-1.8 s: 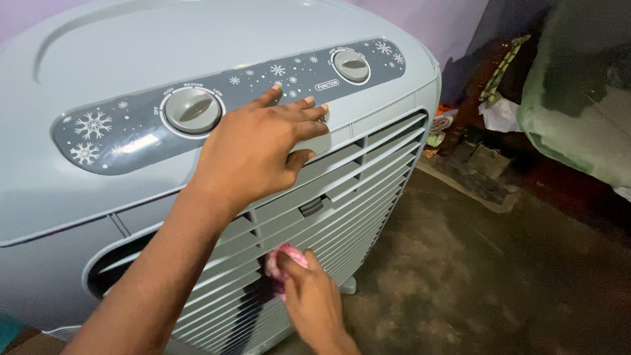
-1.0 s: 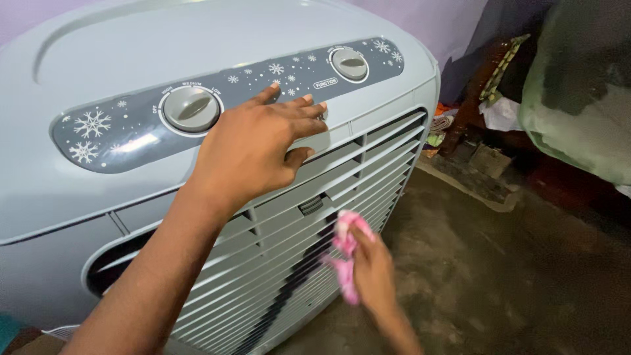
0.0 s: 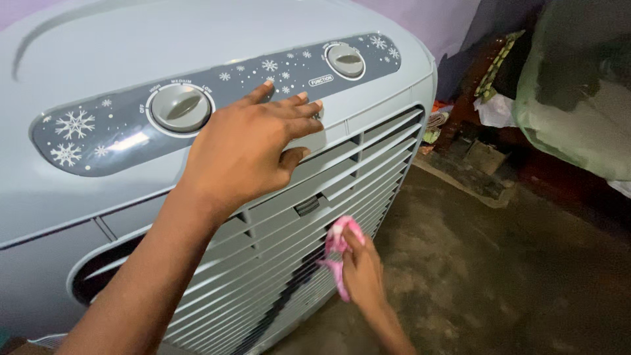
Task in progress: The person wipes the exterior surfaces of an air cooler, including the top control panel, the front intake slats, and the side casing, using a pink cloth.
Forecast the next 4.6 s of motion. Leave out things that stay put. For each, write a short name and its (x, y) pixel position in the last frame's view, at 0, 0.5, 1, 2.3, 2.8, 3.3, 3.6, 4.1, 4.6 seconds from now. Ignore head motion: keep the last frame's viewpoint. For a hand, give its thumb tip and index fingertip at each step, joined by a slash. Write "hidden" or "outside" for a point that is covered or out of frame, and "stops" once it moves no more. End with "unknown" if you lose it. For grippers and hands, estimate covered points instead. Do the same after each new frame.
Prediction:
pink and white cloth: (340, 251) (299, 278) (315, 251) (332, 242) (283, 270) (300, 324) (331, 302) (330, 290) (335, 288)
left hand: (300, 156)/(316, 128) (300, 157)/(318, 128) (298, 155)/(319, 125) (299, 156)/(317, 126) (299, 154)/(319, 125) (295, 156)/(312, 134) (329, 277)/(324, 252) (285, 270)/(284, 257) (322, 308)/(318, 294)
right hand: (348, 248)/(342, 227) (306, 282)/(300, 251) (310, 253)/(309, 237) (336, 246)/(336, 224) (287, 285)/(286, 253) (317, 314)/(293, 285) (348, 289)/(320, 263) (355, 295)/(359, 270) (369, 296)/(374, 261)

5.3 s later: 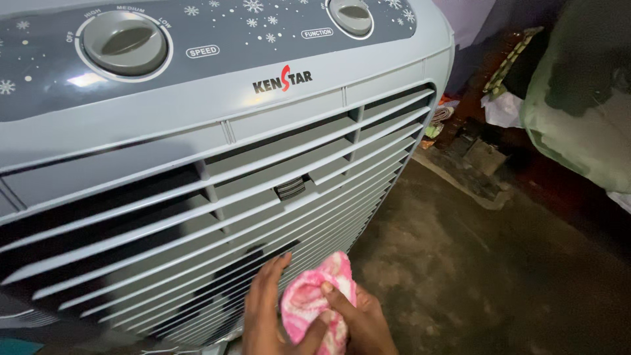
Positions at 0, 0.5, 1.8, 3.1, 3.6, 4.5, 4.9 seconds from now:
pink and white cloth: (317, 301) (311, 304) (327, 318) (318, 314) (343, 227) (352, 219) (327, 242)
left hand: (312, 316)/(284, 261) (302, 309)/(281, 261) (330, 322)/(316, 280) (286, 279)/(276, 272) (288, 245)/(306, 221) (279, 229)/(285, 222) (280, 229)/(279, 225)
right hand: (326, 290)/(320, 285) (339, 300)/(346, 266) (331, 312)/(341, 294) (324, 320)/(317, 292) (328, 231)/(338, 223) (330, 236)/(330, 214) (309, 263)/(306, 233)

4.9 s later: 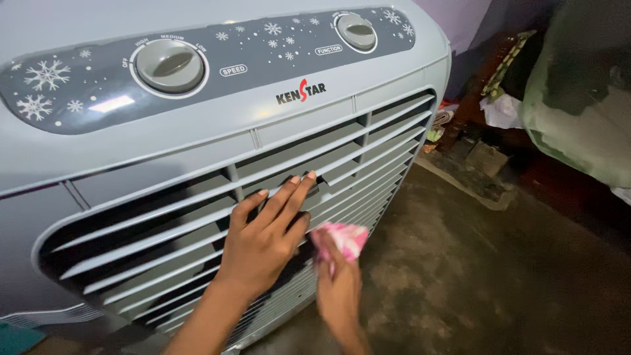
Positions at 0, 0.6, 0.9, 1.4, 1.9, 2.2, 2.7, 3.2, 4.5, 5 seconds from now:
pink and white cloth: (340, 243) (333, 239) (315, 271) (357, 222) (334, 244) (355, 225) (354, 236) (328, 245) (321, 241) (293, 265)
left hand: (299, 228)/(298, 225) (302, 221)/(301, 215) (303, 223)/(315, 197) (297, 218)/(308, 201) (299, 218)/(306, 205) (298, 219)/(305, 205) (298, 217)/(303, 207) (295, 219)/(305, 207) (297, 216)/(308, 202) (299, 215)/(309, 199)
right hand: (324, 263)/(320, 235) (311, 266)/(315, 235) (304, 280)/(299, 257) (346, 244)/(341, 224) (325, 266)/(323, 231) (340, 245)/(339, 217) (336, 251)/(346, 223) (307, 261)/(310, 247) (300, 266)/(307, 258) (268, 289)/(273, 287)

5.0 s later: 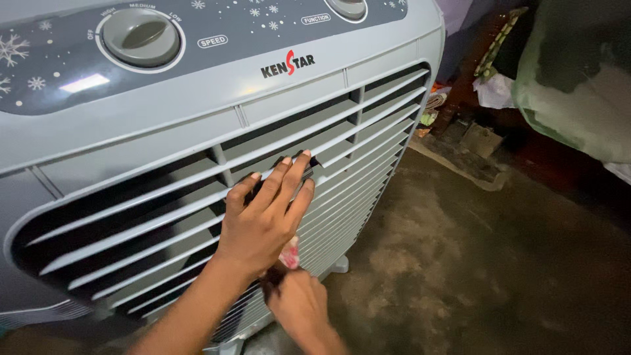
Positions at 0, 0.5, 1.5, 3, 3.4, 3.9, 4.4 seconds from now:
pink and white cloth: (289, 253) (347, 217) (381, 217) (298, 260) (342, 228) (305, 255) (334, 234)
right hand: (265, 278)/(270, 276) (335, 238)/(338, 216) (371, 229)/(371, 211) (284, 289)/(298, 284) (332, 244)/(331, 225) (293, 277)/(300, 276) (314, 247)/(324, 250)

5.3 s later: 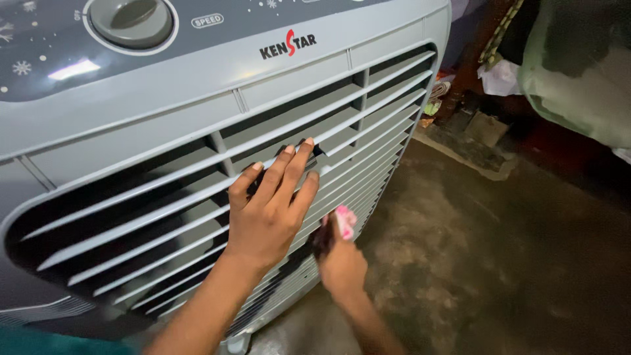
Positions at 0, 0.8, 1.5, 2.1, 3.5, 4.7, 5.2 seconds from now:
pink and white cloth: (341, 224) (332, 229) (343, 222) (331, 231) (313, 248) (337, 237) (333, 236)
left hand: (301, 189)/(308, 175) (300, 186)/(302, 186) (299, 187)/(301, 185) (298, 189)/(300, 185) (293, 186)/(298, 186) (291, 185)/(296, 190) (297, 183)/(297, 193)
right hand: (322, 246)/(332, 213) (317, 251)/(325, 233) (335, 239)/(333, 210) (317, 245)/(319, 225) (307, 266)/(315, 258) (327, 251)/(331, 225) (320, 251)/(324, 222)

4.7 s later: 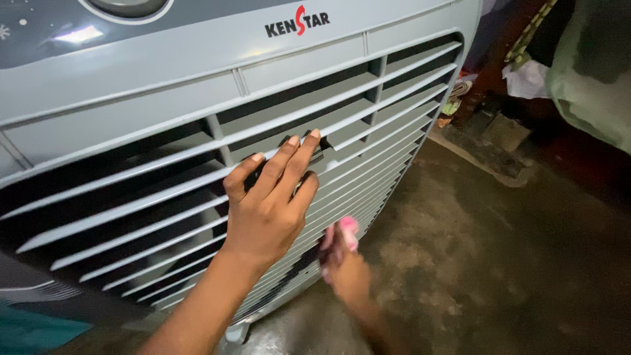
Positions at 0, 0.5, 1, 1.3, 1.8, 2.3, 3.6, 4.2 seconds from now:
pink and white cloth: (342, 236) (338, 234) (292, 262) (351, 224) (295, 263) (310, 253) (346, 235) (329, 245)
right hand: (331, 250)/(337, 223) (324, 249)/(330, 220) (290, 286)/(299, 292) (341, 239)/(344, 227) (296, 292)/(304, 294) (294, 272)/(304, 273) (336, 248)/(341, 228) (321, 255)/(324, 251)

